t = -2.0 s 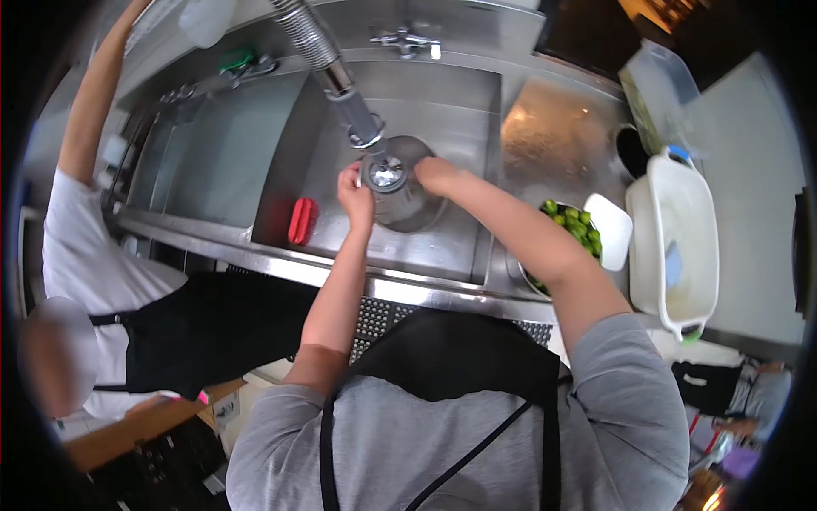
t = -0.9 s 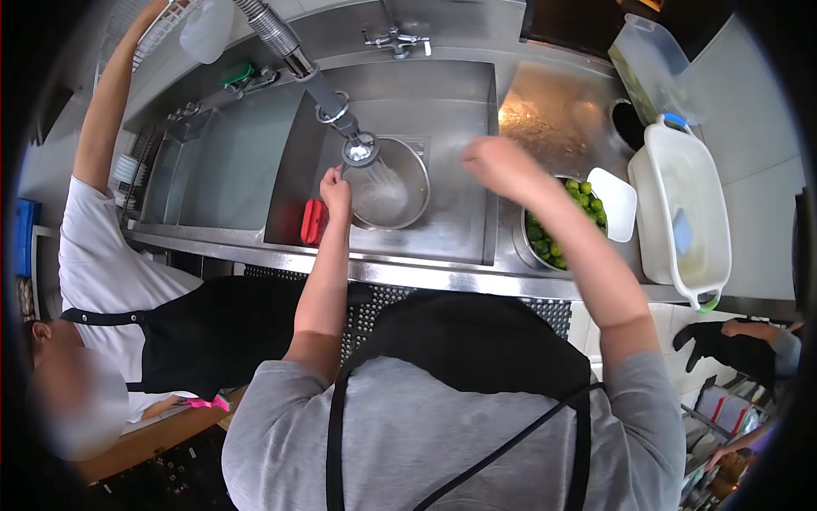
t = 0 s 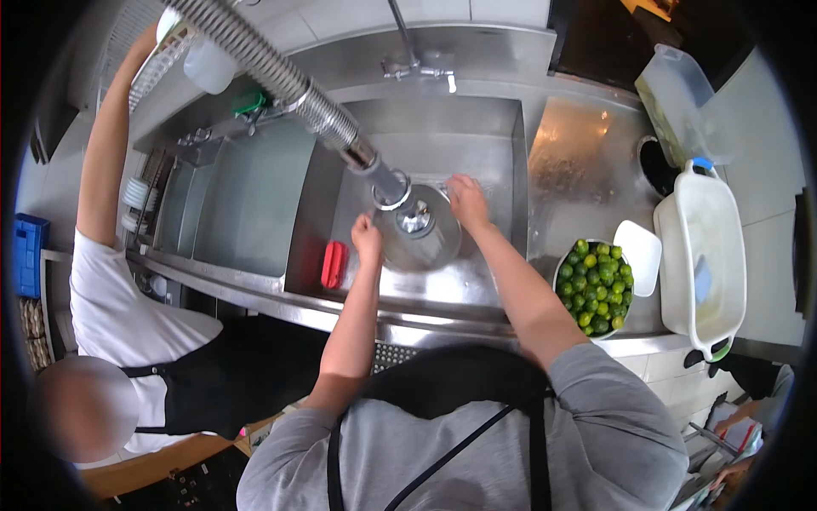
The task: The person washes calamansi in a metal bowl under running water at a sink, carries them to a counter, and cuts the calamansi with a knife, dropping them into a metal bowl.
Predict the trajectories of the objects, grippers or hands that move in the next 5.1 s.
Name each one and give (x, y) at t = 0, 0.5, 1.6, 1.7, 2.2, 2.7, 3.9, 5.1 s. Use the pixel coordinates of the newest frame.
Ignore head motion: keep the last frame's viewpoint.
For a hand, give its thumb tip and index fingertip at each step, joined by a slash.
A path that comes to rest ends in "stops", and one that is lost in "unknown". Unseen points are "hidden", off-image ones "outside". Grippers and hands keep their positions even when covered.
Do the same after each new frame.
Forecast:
empty steel pot: (417, 230) (419, 240) (291, 213) (288, 213) (248, 238) (379, 332) (502, 222) (703, 448)
steel pot full of calamansi: (592, 289) (592, 289) (592, 289) (592, 289) (592, 289) (592, 289) (591, 287) outside
left hand: (369, 227)/(373, 227) (377, 231)/(374, 224) (282, 248)/(282, 253) (279, 249)/(280, 254) (264, 281)/(262, 297) (350, 374)/(355, 391) (468, 226)/(472, 227) (694, 446)/(694, 447)
right hand: (448, 194)/(444, 186) (453, 89)/(452, 95) (360, 223)/(353, 225) (357, 222)/(350, 224) (374, 254)/(374, 254) (497, 312)/(488, 302) (598, 330)/(608, 335) outside

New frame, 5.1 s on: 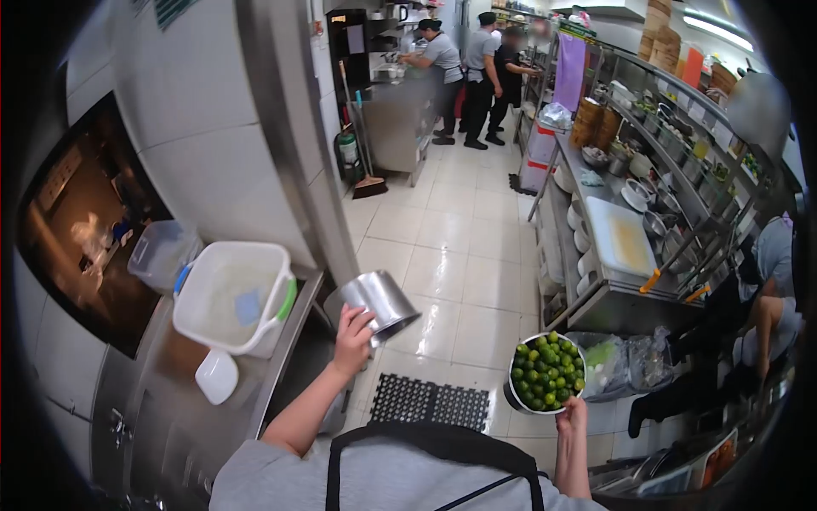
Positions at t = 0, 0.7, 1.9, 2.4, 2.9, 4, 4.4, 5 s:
empty steel pot: (374, 308) (412, 169) (392, 150) (398, 169) (390, 151) (436, 129) (427, 137) hidden
steel pot full of calamansi: (546, 373) (569, 255) (502, 114) (462, 88) (422, 67) (378, 73) stops
left hand: (362, 329)/(362, 330) (403, 174)/(404, 173) (384, 154)/(383, 155) (394, 166)/(393, 169) (394, 151)/(393, 153) (440, 126)/(440, 128) (432, 135)/(431, 136) (430, 126)/(430, 126)
right hand: (564, 403)/(566, 385) (580, 280)/(581, 275) (515, 121)/(514, 120) (474, 90)/(470, 90) (432, 67)/(430, 67) (383, 74)/(384, 74) (397, 67)/(394, 67) (480, 72)/(482, 72)

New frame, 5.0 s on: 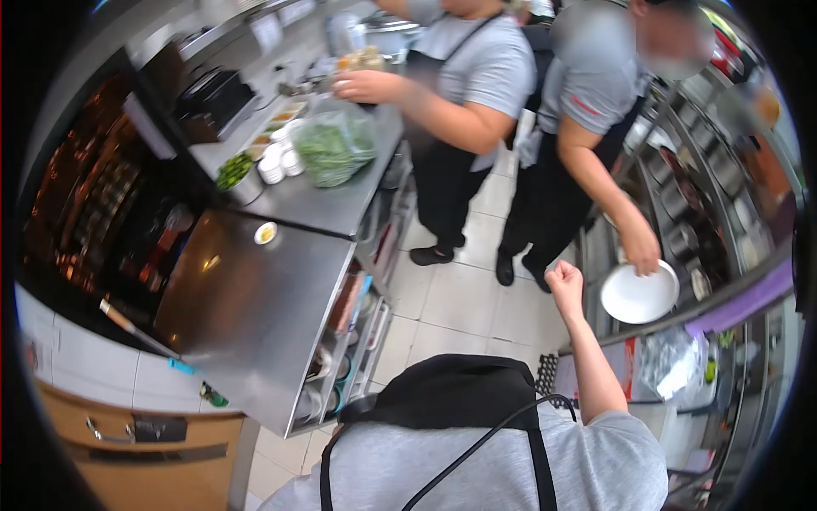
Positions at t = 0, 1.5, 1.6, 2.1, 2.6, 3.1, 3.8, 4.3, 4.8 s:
empty steel pot: hidden (545, 176) (557, 156) (615, 129) (572, 77) (569, 70) (483, 47) (478, 31) (456, 30)
left hand: (361, 418)/(360, 419) (527, 154)/(526, 151) (543, 133)/(542, 132) (606, 118)/(606, 116) (565, 70)/(565, 69) (561, 59)/(560, 58) (487, 44)/(484, 43) (479, 27)/(477, 27) (461, 26)/(461, 26)
right hand: (547, 271)/(555, 284) (564, 214)/(564, 216) (582, 215)/(582, 218) (646, 186)/(639, 198) (616, 118)/(611, 127) (600, 88)/(595, 94) (557, 55)/(554, 57) (552, 68)/(555, 69) (506, 29)/(506, 29)

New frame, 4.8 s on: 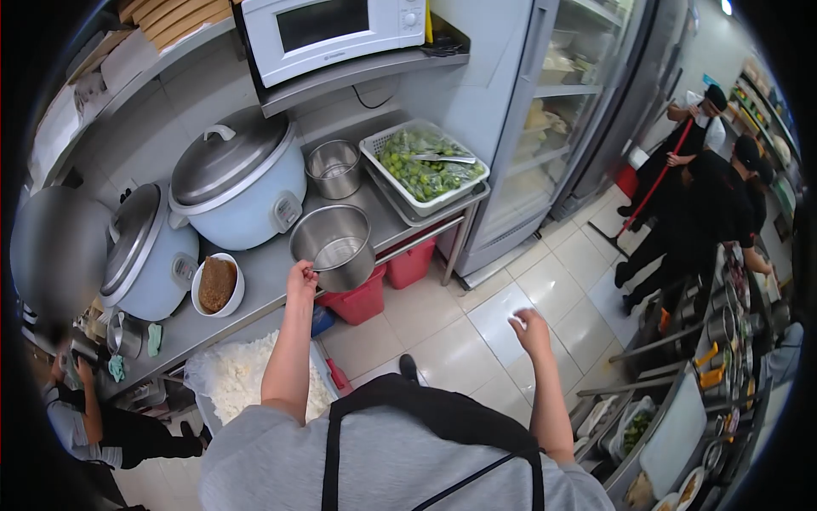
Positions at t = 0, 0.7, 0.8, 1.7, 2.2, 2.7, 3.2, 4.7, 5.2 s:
empty steel pot: (333, 245) (336, 191) stops
small knife: (443, 158) (442, 150) (439, 156) (465, 134) (441, 146) (427, 156) (426, 154) stops
clear plastic bag of calamansi: (424, 164) (424, 164) (424, 164) (431, 152) (433, 139) stops
left hand: (312, 259)/(303, 264) (321, 193)/(313, 194) (354, 171)/(345, 168) (422, 148)/(422, 143) (402, 136)/(400, 134) (405, 143)/(401, 140) (405, 141)/(398, 136) (408, 142)/(404, 138) (416, 141)/(416, 141)
right hand: (511, 322)/(517, 318) (456, 159)/(456, 151) (452, 159)/(452, 151) (466, 130)/(463, 133) (453, 144)/(447, 140) (443, 154)/(434, 149) (444, 153)/(436, 146) (447, 156)/(440, 151) (446, 151)/(438, 144)

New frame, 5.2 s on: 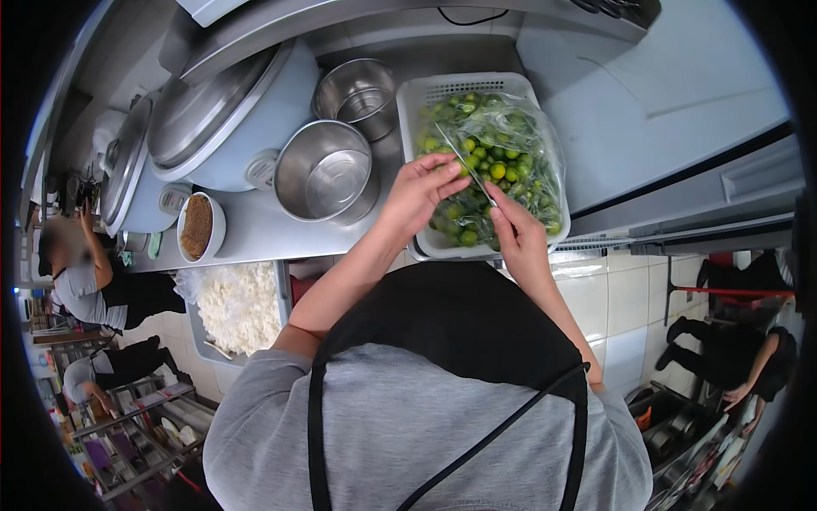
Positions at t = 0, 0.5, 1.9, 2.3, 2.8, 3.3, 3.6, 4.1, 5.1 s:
small knife: (476, 179) (531, 177) (469, 175) (473, 188) (516, 159) (490, 180) (481, 181) (508, 180) (476, 170)
yellow calamansi: (498, 170) (500, 171) (444, 154) (364, 145) (319, 163) stops
green calamansi: hidden hidden (421, 157) (341, 150) (339, 164) stops
green calamansi: (462, 166) hidden hidden hidden hidden (334, 181) stops
yellow-green calamansi: hidden hidden hidden hidden hidden hidden hidden (447, 127) (436, 139)
left hand: (453, 164)/(458, 158) (496, 177)/(498, 164) (444, 163)/(441, 145) (363, 145)/(365, 139) (479, 180)/(482, 173) (454, 150)/(450, 128) (453, 151)/(448, 134) (442, 121)/(451, 114) (430, 147)/(436, 129)
right hand: (496, 212)/(492, 188) (545, 216)/(545, 193) (489, 208)/(483, 181) (498, 218)/(492, 196) (533, 196)/(531, 172) (508, 216)/(505, 194) (499, 214)/(496, 191) (524, 214)/(520, 192) (495, 207)/(492, 184)

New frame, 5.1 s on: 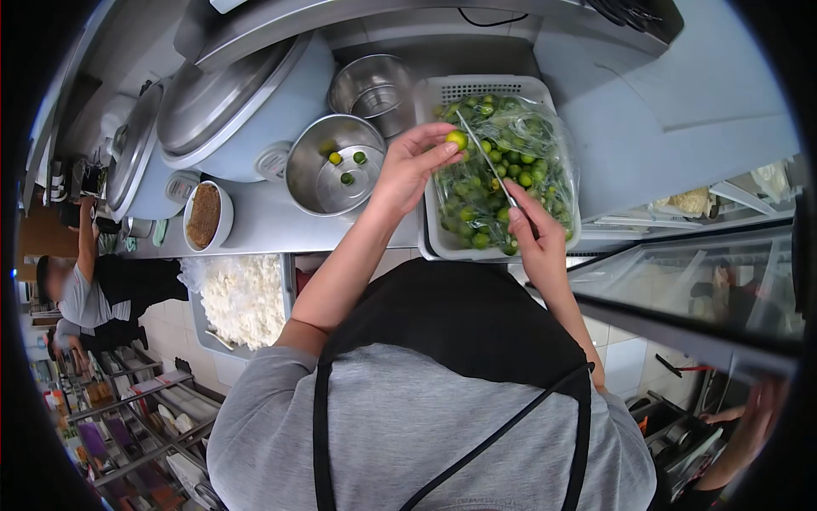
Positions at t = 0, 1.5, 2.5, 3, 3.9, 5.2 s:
small knife: (495, 174) (535, 165) (538, 83) (552, 90) (535, 163) (490, 170)
yellow-green calamansi: (456, 141) (402, 191) (329, 179) stops
left hand: (451, 148)/(457, 130) (402, 204)/(399, 185) (434, 134)/(431, 130) (424, 156)/(424, 152) (494, 167)/(498, 154) (470, 159)/(472, 145)
right hand: (512, 212)/(510, 189) (543, 196)/(548, 171) (549, 105)/(552, 105) (562, 112)/(565, 108) (541, 199)/(541, 175) (511, 205)/(505, 177)

